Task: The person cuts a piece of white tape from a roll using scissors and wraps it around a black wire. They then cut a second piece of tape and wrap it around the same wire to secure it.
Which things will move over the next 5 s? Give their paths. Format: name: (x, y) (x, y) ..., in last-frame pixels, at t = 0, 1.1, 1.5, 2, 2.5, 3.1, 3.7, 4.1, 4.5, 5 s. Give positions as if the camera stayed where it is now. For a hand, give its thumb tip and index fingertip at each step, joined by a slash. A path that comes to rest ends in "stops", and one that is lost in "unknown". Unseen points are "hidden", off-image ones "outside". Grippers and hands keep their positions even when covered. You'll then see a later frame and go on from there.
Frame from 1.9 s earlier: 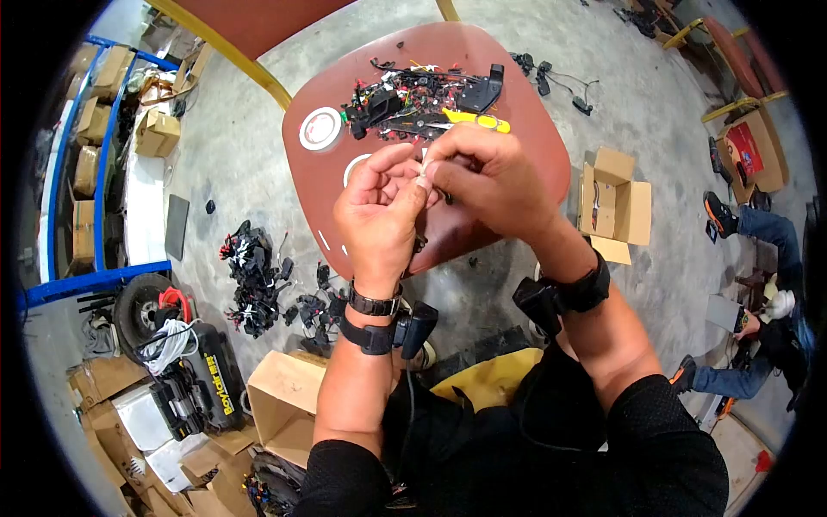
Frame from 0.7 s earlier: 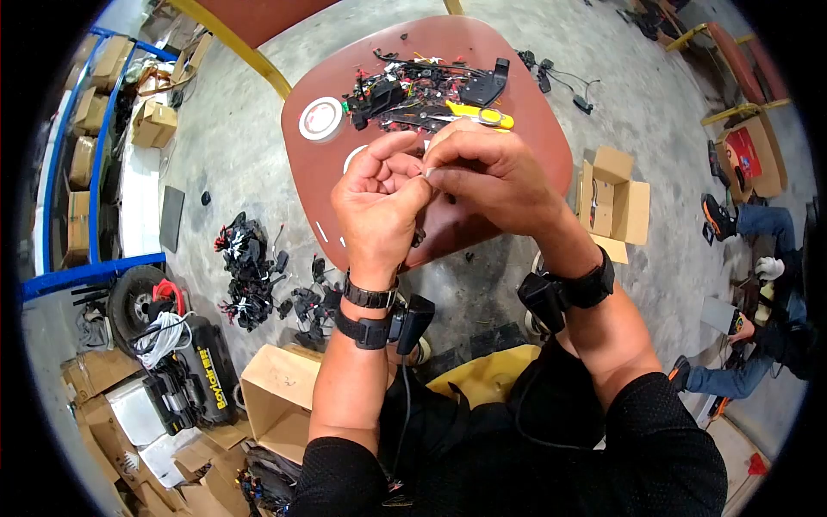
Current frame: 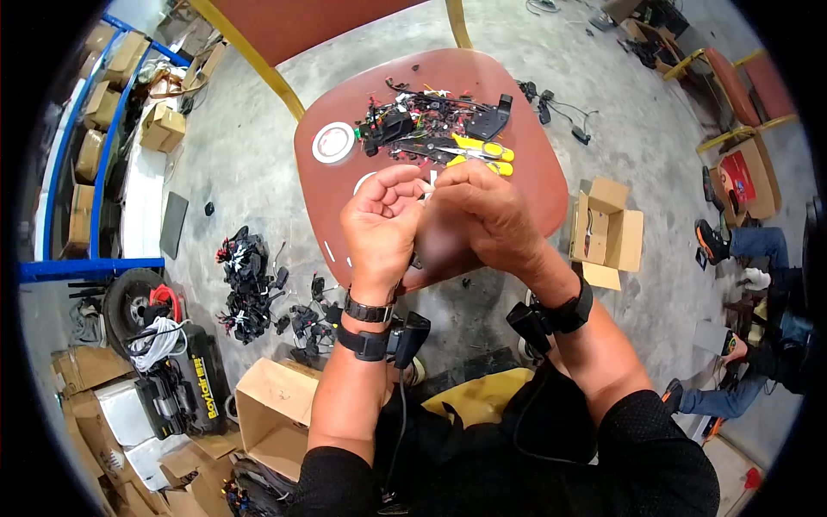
black wire with connector: (425, 194) (437, 198) (441, 199) (440, 202) (439, 202) (444, 212) (443, 215) stops
piece of white tape: (425, 190) (430, 205) (436, 207) (434, 203) (435, 195) (439, 206) stops
left hand: (423, 202)/(413, 167) (422, 197)/(411, 172) (429, 201)/(415, 172) (430, 209)/(414, 173) (426, 205)/(414, 173) (434, 215)/(426, 182) (432, 219)/(421, 189) (435, 220)/(424, 191) (443, 229)/(435, 205) (447, 227)/(442, 205)
right hand: (446, 209)/(439, 203) (450, 211)/(453, 198) (454, 202)/(460, 197) (454, 209)/(454, 207) (457, 189)/(439, 194) (449, 195)/(435, 189) (446, 199)/(431, 183) (450, 197)/(439, 175) stops

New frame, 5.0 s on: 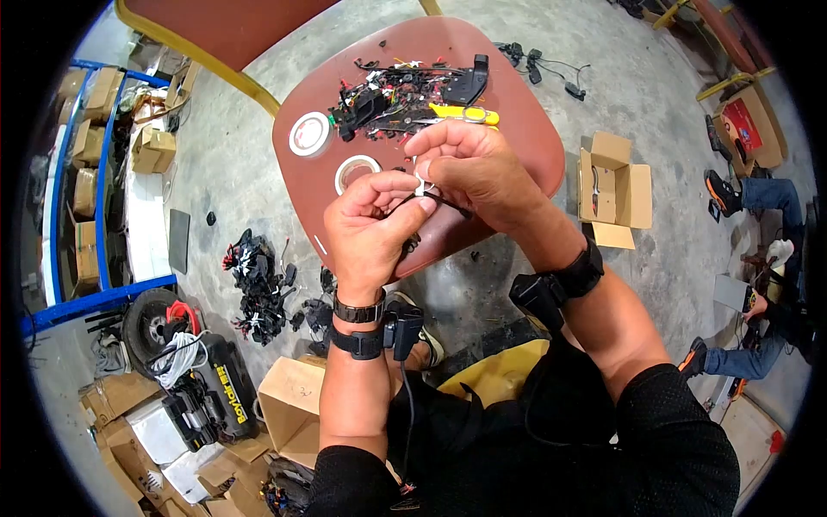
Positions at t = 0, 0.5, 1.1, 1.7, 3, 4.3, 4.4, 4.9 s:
black wire with connector: (426, 194) (425, 193) (429, 196) (422, 191) (410, 189) (410, 165) (408, 163) (409, 156)
piece of white tape: (420, 186) (420, 187) (425, 184) (418, 177) (408, 185) (410, 163) (408, 160) (406, 155)
left hand: (427, 204)/(418, 182) (429, 203)/(421, 178) (435, 206)/(424, 168) (412, 193)/(398, 156) (409, 183)/(386, 140) (402, 166)/(391, 127) (398, 159)/(393, 124) (408, 161)/(394, 127)
right hand: (424, 165)/(411, 150) (423, 167)/(413, 151) (428, 159)/(416, 141) (425, 156)/(417, 137) (411, 180)/(402, 165) (424, 164)/(414, 156) (425, 160)/(416, 153) (425, 159)/(415, 147)

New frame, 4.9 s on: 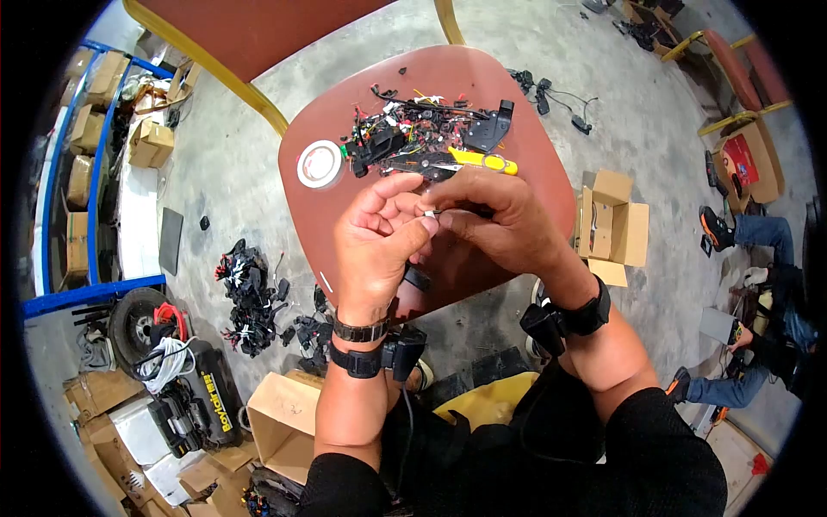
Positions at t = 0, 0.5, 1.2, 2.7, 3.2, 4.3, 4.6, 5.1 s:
black wire with connector: (433, 215) (433, 226) (427, 263) (451, 289) (447, 285) (425, 307) (431, 302) (437, 302)
piece of white tape: (429, 213) (430, 224) (434, 261) (446, 283) (445, 278) (427, 301) (432, 300) (437, 305)
left hand: (431, 219)/(418, 179) (435, 231)/(424, 191) (431, 266)/(418, 229) (434, 290)/(432, 278) (457, 293)/(437, 251) (414, 303)/(412, 281) (420, 301)/(412, 280) (428, 305)/(420, 283)
right hand: (449, 219)/(440, 207) (453, 229)/(441, 215) (452, 268)/(438, 253) (456, 271)/(440, 243) (458, 270)/(445, 239) (443, 291)/(431, 267) (445, 308)/(438, 279) (445, 311)/(436, 282)

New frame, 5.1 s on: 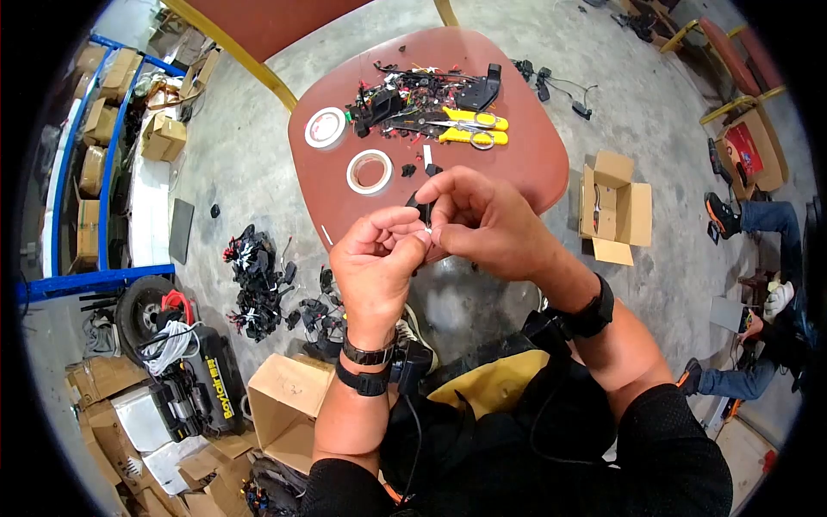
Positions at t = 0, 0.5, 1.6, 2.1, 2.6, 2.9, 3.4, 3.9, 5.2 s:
black wire with connector: (428, 227) (425, 230) (415, 228) (413, 228) (406, 226) (400, 225) (394, 228) (392, 231) (399, 234)
piece of white tape: (428, 231) (425, 235) (424, 223) (421, 227) (410, 224) (403, 222) (397, 225) (394, 228) (400, 232)
left hand: (419, 233)/(412, 210) (412, 236)/(406, 214) (421, 240)/(410, 211) (415, 237)/(407, 215) (408, 235)/(394, 213) (399, 233)/(384, 209) (394, 232)/(381, 202) (394, 236)/(385, 204) (393, 240)/(378, 196)
right hand: (436, 234)/(426, 207) (434, 242)/(412, 210) (437, 225)/(424, 189) (438, 220)/(425, 195) (426, 226)/(418, 211) (421, 220)/(417, 212) (420, 220)/(413, 215) (417, 224)/(413, 218) (415, 229)/(413, 223)

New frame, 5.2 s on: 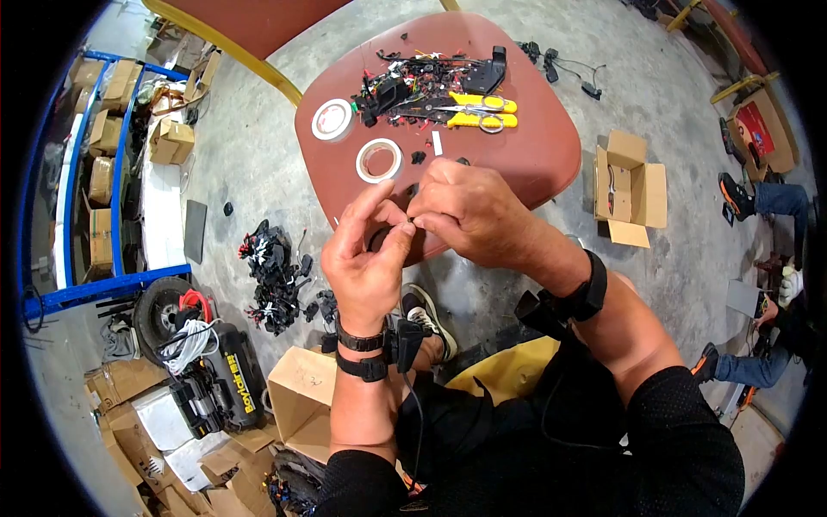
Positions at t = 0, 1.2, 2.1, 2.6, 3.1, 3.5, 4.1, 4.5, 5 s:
black wire with connector: (410, 222) (409, 184) (404, 148) (395, 158) (396, 172) (399, 176) (399, 176) (405, 179) (414, 184)
piece of white tape: (411, 220) (415, 167) (411, 145) (404, 158) (404, 170) (405, 175) (407, 175) (414, 176) (423, 181)
left hand: (405, 228)/(387, 185) (394, 220)/(385, 212) (417, 171)/(402, 154) (401, 165)/(398, 152) (402, 177)/(400, 169) (399, 182)/(402, 172) (403, 181)/(405, 174) (421, 183)/(412, 173) (429, 187)/(413, 165)
right hand: (426, 216)/(423, 211) (431, 177)/(429, 164) (426, 154)/(425, 140) (420, 159)/(416, 149) (424, 170)/(414, 154) (426, 174)/(420, 166) (432, 168)/(431, 166) (429, 169)/(431, 167) (429, 168)/(423, 159)

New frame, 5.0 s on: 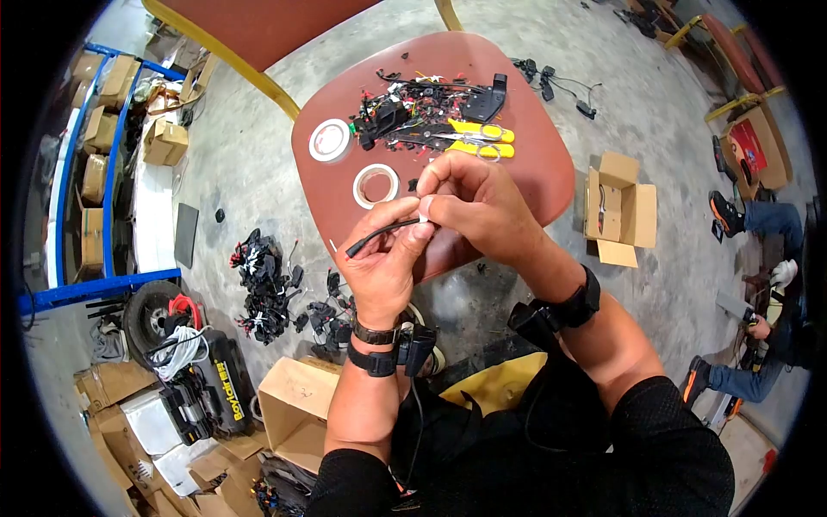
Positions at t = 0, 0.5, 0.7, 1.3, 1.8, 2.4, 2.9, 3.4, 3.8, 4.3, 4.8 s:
piece of white tape: (423, 218) (413, 213) (413, 214) (413, 220) (415, 224) (406, 217) (408, 217) (409, 212) (406, 214) (423, 226) (427, 226)
left hand: (428, 225)/(413, 202) (417, 222)/(408, 203) (420, 223)/(412, 205) (417, 225)/(414, 212) (412, 230)/(411, 219) (401, 225)/(400, 215) (407, 223)/(411, 219) (407, 226)/(404, 208) (396, 228)/(395, 212) (413, 242)/(411, 229) (420, 238)/(416, 225)
right hand: (428, 205)/(423, 196) (429, 207)/(414, 191) (426, 209)/(413, 191) (429, 212)/(408, 190) (433, 217)/(410, 191) (423, 223)/(414, 209) (423, 221)/(422, 213) (427, 214)/(419, 202) (426, 221)/(414, 204) (428, 210)/(403, 198) (434, 212)/(409, 197)

